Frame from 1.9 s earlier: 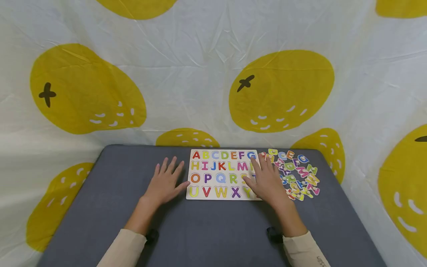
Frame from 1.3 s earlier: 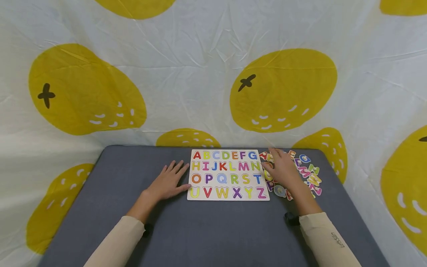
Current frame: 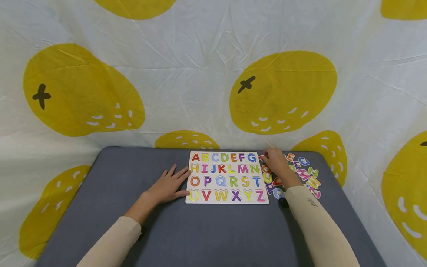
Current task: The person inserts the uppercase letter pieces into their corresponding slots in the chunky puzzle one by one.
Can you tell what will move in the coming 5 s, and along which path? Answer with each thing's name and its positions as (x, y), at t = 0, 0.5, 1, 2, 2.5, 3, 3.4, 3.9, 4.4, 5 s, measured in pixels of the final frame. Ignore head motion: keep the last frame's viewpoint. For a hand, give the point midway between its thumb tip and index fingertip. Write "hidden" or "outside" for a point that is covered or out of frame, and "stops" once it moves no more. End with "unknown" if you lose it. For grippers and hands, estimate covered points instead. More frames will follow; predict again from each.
red letter A piece: (262, 158) (260, 154) (244, 154) (202, 156) (196, 157) stops
right hand: (268, 157) (266, 153) (249, 155) (205, 156) (200, 156) (198, 156) (199, 156) (209, 156) (242, 155) (279, 153)

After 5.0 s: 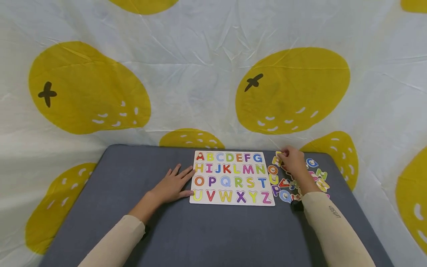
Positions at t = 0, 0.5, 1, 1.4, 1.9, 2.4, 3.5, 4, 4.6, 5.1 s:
yellow letter B piece: (279, 154) (278, 154) (275, 151) (259, 151) (229, 152) (212, 155) stops
right hand: (285, 154) (287, 155) (283, 153) (266, 152) (234, 152) (217, 155) (213, 155) (227, 155) (276, 156) (294, 158)

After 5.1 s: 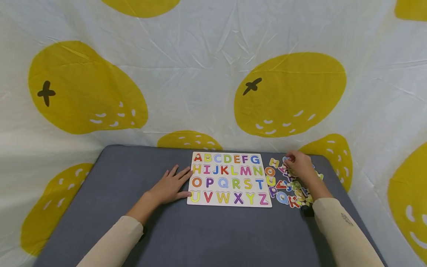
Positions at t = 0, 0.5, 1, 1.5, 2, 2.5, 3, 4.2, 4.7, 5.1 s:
light blue letter C piece: (286, 159) (286, 160) (283, 157) (260, 158) (234, 158) (219, 158) stops
right hand: (291, 160) (292, 161) (289, 159) (266, 159) (239, 159) (224, 158) (221, 159) (265, 157) (296, 167) (301, 174)

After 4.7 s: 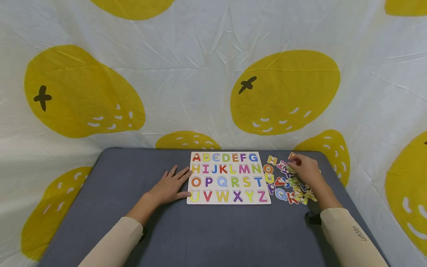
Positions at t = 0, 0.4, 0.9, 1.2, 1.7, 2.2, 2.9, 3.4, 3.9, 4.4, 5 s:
green letter D piece: (292, 169) (292, 169) (292, 167) (283, 164) (256, 159) (232, 156) (225, 157) stops
right hand: (294, 164) (299, 171) (299, 169) (290, 165) (263, 161) (237, 157) (229, 158) (229, 156) (246, 155) (273, 159) (298, 166)

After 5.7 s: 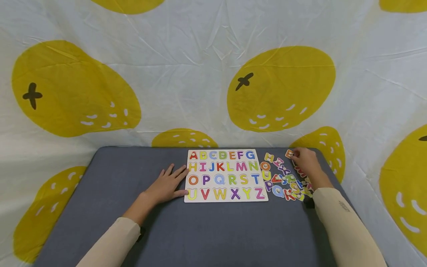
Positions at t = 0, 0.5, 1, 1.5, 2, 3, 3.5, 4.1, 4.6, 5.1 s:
orange letter E piece: (289, 154) (289, 155) (286, 153) (273, 156) (250, 156) (233, 155) stops
right hand: (297, 155) (294, 155) (292, 154) (278, 157) (253, 156) (235, 155) (241, 153) (277, 154) (302, 158) (303, 162)

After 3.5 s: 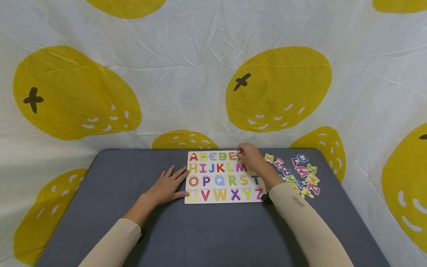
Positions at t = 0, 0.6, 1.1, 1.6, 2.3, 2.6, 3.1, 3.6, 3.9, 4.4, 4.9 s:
purple letter F piece: (295, 162) (295, 162) (295, 162) (295, 161) (292, 159) (282, 158) (261, 155) (243, 155) stops
right hand: (241, 154) (276, 155) (301, 158) (303, 162) (298, 160) (288, 159) (266, 157) (249, 156) (245, 156) (246, 155) (264, 155)

